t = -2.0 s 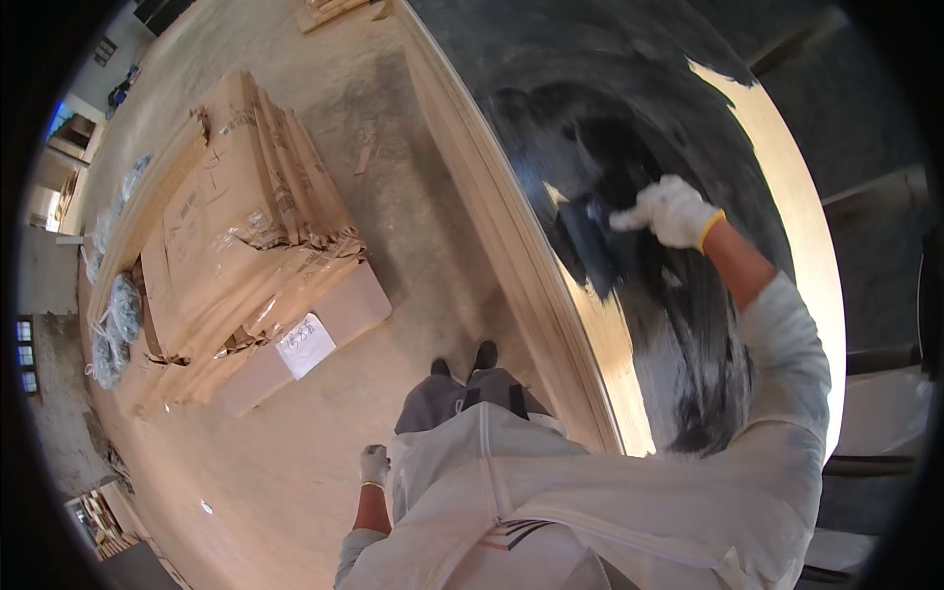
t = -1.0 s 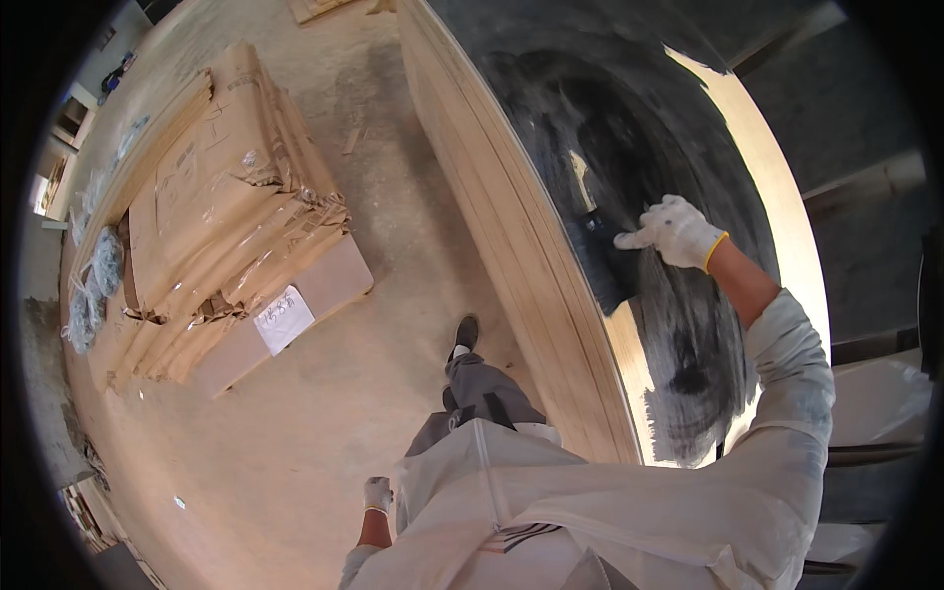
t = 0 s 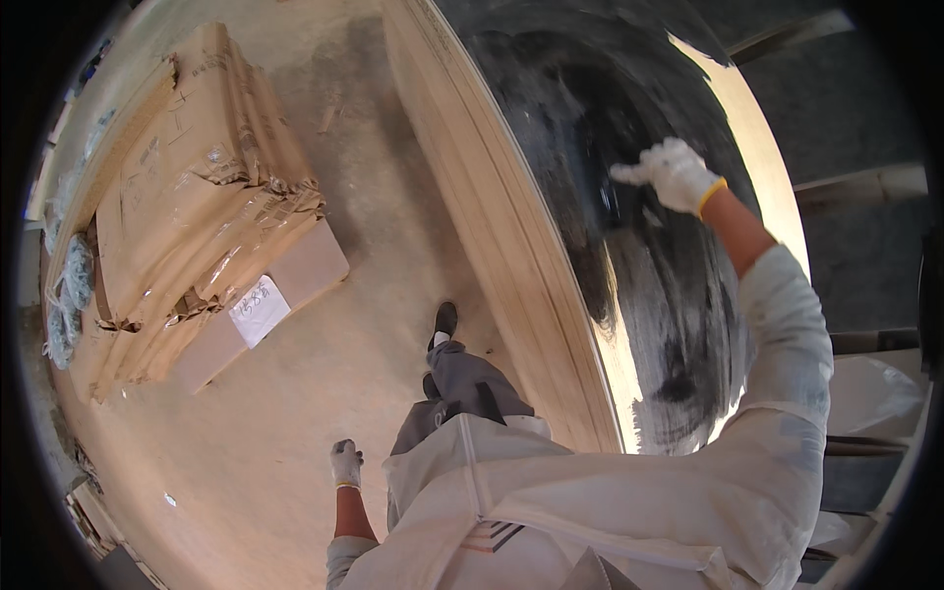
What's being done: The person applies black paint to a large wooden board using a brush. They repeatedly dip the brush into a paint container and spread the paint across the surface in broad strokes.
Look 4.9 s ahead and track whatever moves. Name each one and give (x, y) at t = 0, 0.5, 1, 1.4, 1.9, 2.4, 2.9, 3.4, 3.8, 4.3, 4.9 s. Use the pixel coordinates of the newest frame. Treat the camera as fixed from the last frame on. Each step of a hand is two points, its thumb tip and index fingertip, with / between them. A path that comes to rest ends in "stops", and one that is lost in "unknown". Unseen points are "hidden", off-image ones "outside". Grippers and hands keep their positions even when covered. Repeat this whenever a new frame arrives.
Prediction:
wide black paint brush: (593, 195) (614, 189) (577, 216) (635, 360) (645, 383) (642, 390) (651, 440) (641, 440) (632, 416) (652, 440) (655, 475)
left hand: (351, 441)/(353, 439) (371, 456)/(372, 455) (371, 437)/(372, 434) (375, 461)/(376, 459) (387, 468)/(388, 465) (396, 506)/(397, 503) (417, 495)/(417, 493) (403, 494)/(404, 492) (405, 503)/(406, 501) stops
right hand: (665, 179)/(619, 177) (678, 179)/(632, 176) (648, 198)/(601, 200) (690, 355)/(654, 352) (701, 370)/(665, 369) (700, 372)/(661, 373) (698, 421)/(663, 424) (688, 423)/(657, 422) (680, 408)/(652, 401) (688, 436)/(665, 433) (689, 458)/(665, 462)

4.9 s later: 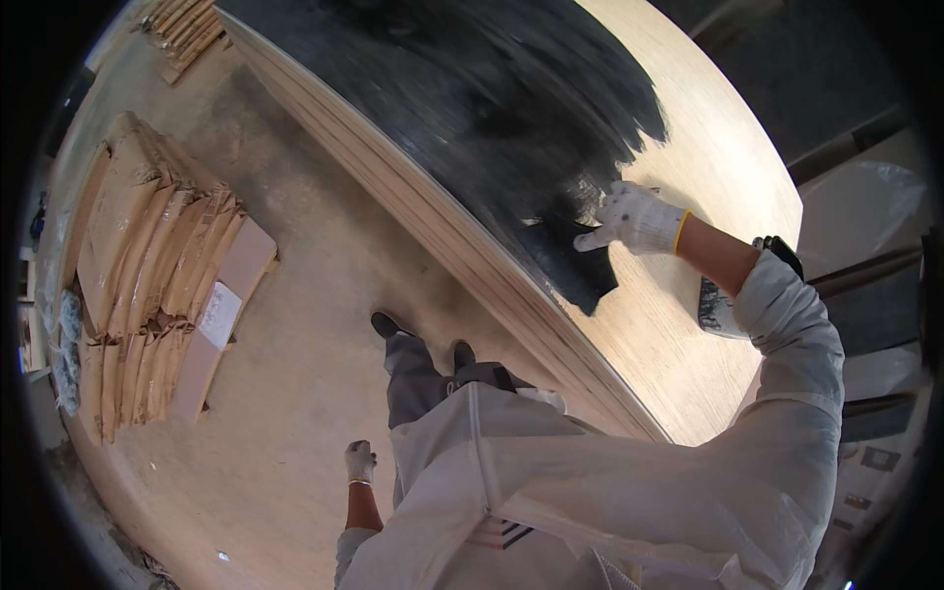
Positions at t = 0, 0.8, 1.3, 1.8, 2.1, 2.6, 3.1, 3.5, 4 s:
wide black paint brush: (575, 263) (574, 253) (580, 266) (577, 226) (536, 124) (409, 129) (380, 97) (305, 43) (384, 37)
left hand: (365, 440)/(367, 440) (372, 444)/(374, 442) (373, 439)/(375, 438) (364, 411)/(366, 411) (350, 346)/(349, 342) (395, 189)/(395, 156) (344, 137)/(344, 112) (283, 48)/(272, 54) (352, 33)/(345, 29)
right hand: (607, 220)/(578, 239) (599, 215)/(577, 229) (610, 236)/(584, 249) (614, 198)/(590, 204) (583, 159)/(558, 128) (414, 159)/(425, 143) (346, 124)/(361, 108) (377, 130)/(381, 126) (379, 169)/(394, 164)

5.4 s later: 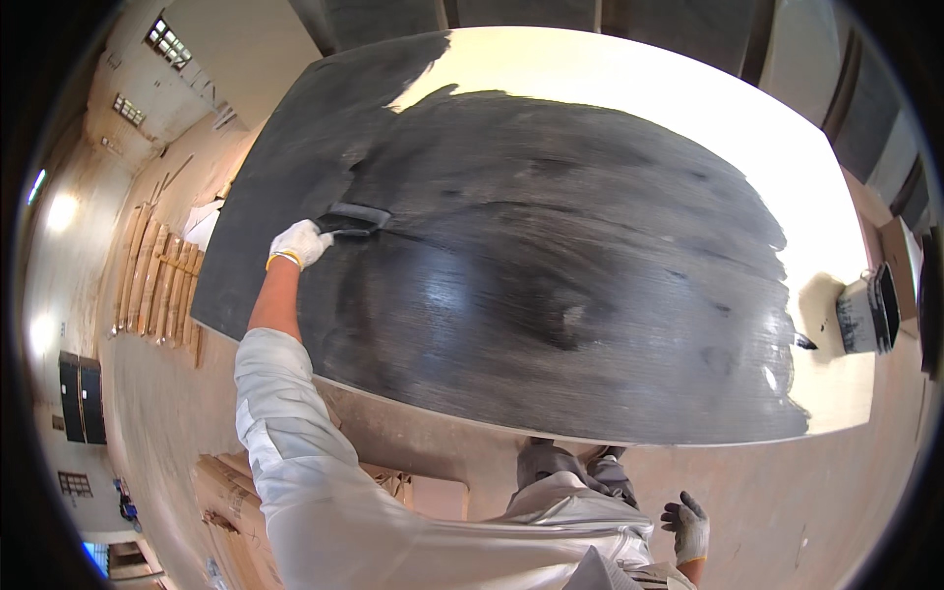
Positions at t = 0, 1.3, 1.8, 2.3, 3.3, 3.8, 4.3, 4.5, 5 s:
wide black paint brush: (351, 221) (711, 279) (773, 251) (771, 284) (772, 272) (788, 306) (794, 331) (792, 375) (788, 354)
left hand: (334, 235)/(320, 234) (696, 268)/(685, 247) (762, 249)/(750, 228) (765, 277)/(755, 253) (762, 261)/(751, 241) (782, 296)/(773, 275) (789, 336)/(779, 316) (786, 371)/(779, 349) (783, 361)/(774, 342)
right hand: (682, 509)/(685, 493) (676, 523)/(679, 510) (712, 524)/(713, 513) (724, 531)/(723, 522) (738, 526)/(739, 517) (746, 520)/(745, 511) (758, 519)/(758, 510) (757, 515)/(757, 505) (757, 509)/(756, 500)

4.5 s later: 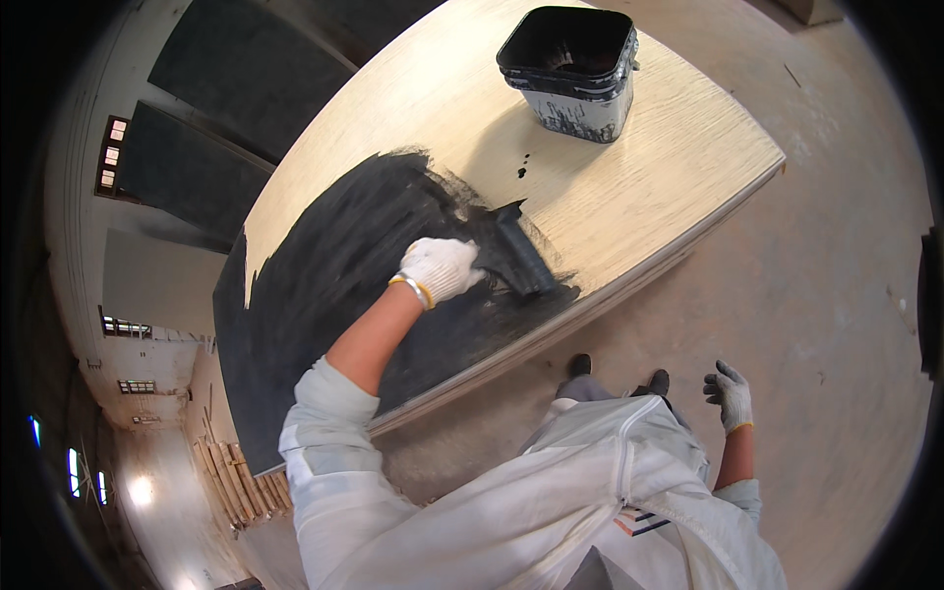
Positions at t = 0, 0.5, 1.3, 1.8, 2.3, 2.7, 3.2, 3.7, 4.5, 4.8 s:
wide black paint brush: (512, 257) (466, 257) (470, 283) (487, 270) (455, 282) (472, 299) (471, 300) (478, 289) (488, 252) (434, 226)
left hand: (474, 273)/(453, 263) (445, 277)/(424, 273) (433, 299)/(413, 292) (451, 295)/(429, 289) (425, 310)/(402, 306) (430, 316)/(404, 310) (429, 322)/(404, 316) (443, 312)/(418, 307) (467, 279)/(443, 280) (421, 248)/(404, 247)

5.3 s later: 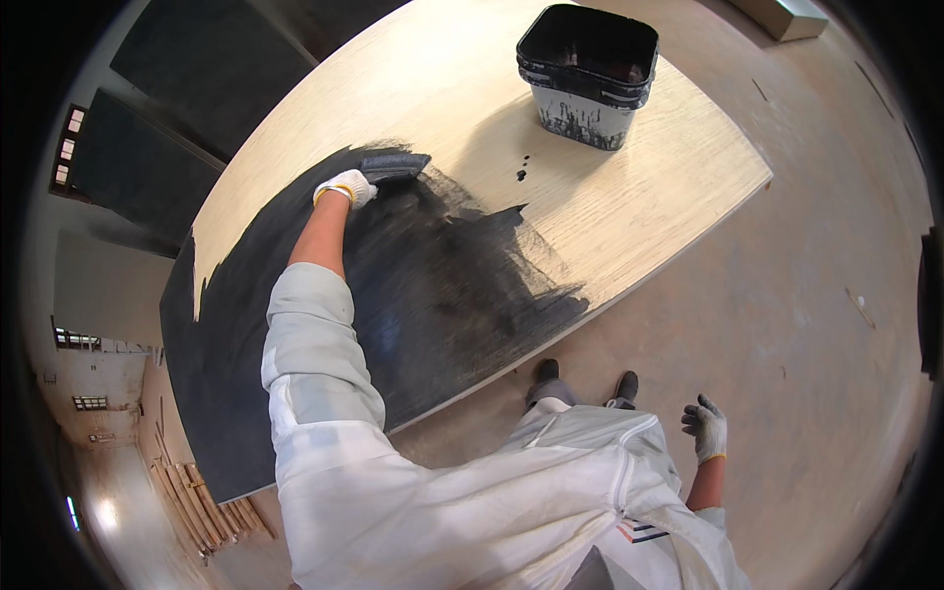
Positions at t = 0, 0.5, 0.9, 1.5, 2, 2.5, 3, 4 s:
wide black paint brush: (391, 170) (418, 191) (550, 265) (697, 180) (693, 137) (664, 19) outside (476, 1)
square paint bucket: (587, 75) (587, 75) (587, 75) (587, 75) (587, 75) (587, 72) (586, 79) outside
left hand: (375, 192)/(361, 189) (405, 216)/(384, 218) (554, 303)/(522, 318) (722, 211)/(730, 227) (674, 133)/(664, 143) (614, 77)/(580, 95) (618, 102)/(589, 107) outside
right hand: (699, 407)/(701, 394) (702, 387)/(699, 375) (740, 323)/(729, 312) (732, 223)/(712, 193) (736, 153)/(712, 133) (702, 37)/(680, 15) outside outside

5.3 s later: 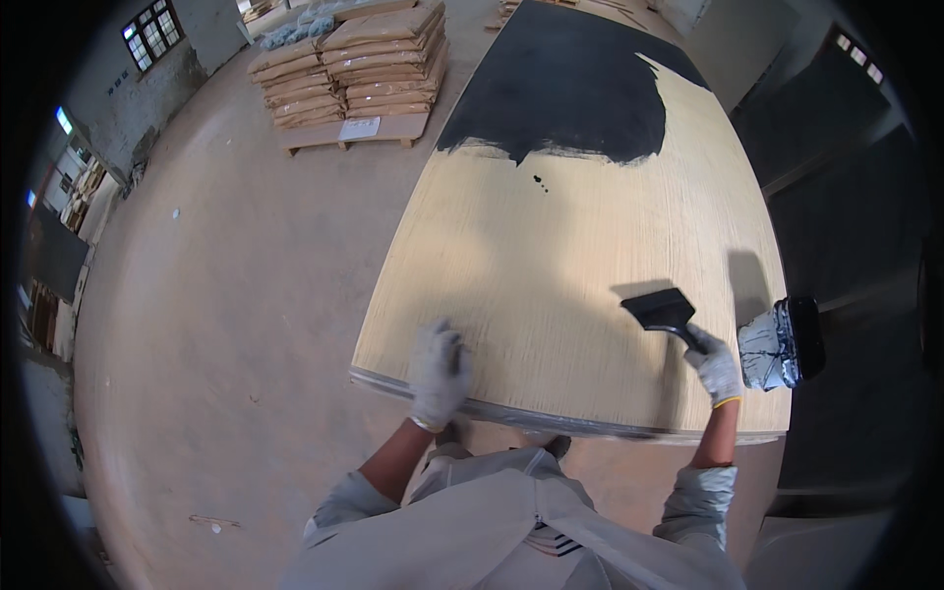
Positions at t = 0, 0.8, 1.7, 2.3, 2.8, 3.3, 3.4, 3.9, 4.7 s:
wide black paint brush: (661, 311) (500, 179) (458, 286) (499, 321) (526, 257) (483, 336) (485, 324) (550, 380) (530, 268)
left hand: (472, 351)/(464, 338) (370, 367)/(352, 347) (369, 359)/(355, 346) (353, 474)/(350, 466) (368, 560)/(371, 561) (365, 521)/(370, 519) (374, 536)/(378, 536) (355, 502)/(358, 499) (374, 432)/(375, 423)
right hand: (692, 350)/(693, 321) (526, 197)/(524, 182) (508, 287)/(489, 271) (541, 341)/(529, 312) (539, 285)/(544, 260) (510, 363)/(503, 334) (513, 352)/(509, 323) (565, 418)/(571, 391) (558, 289)/(558, 287)

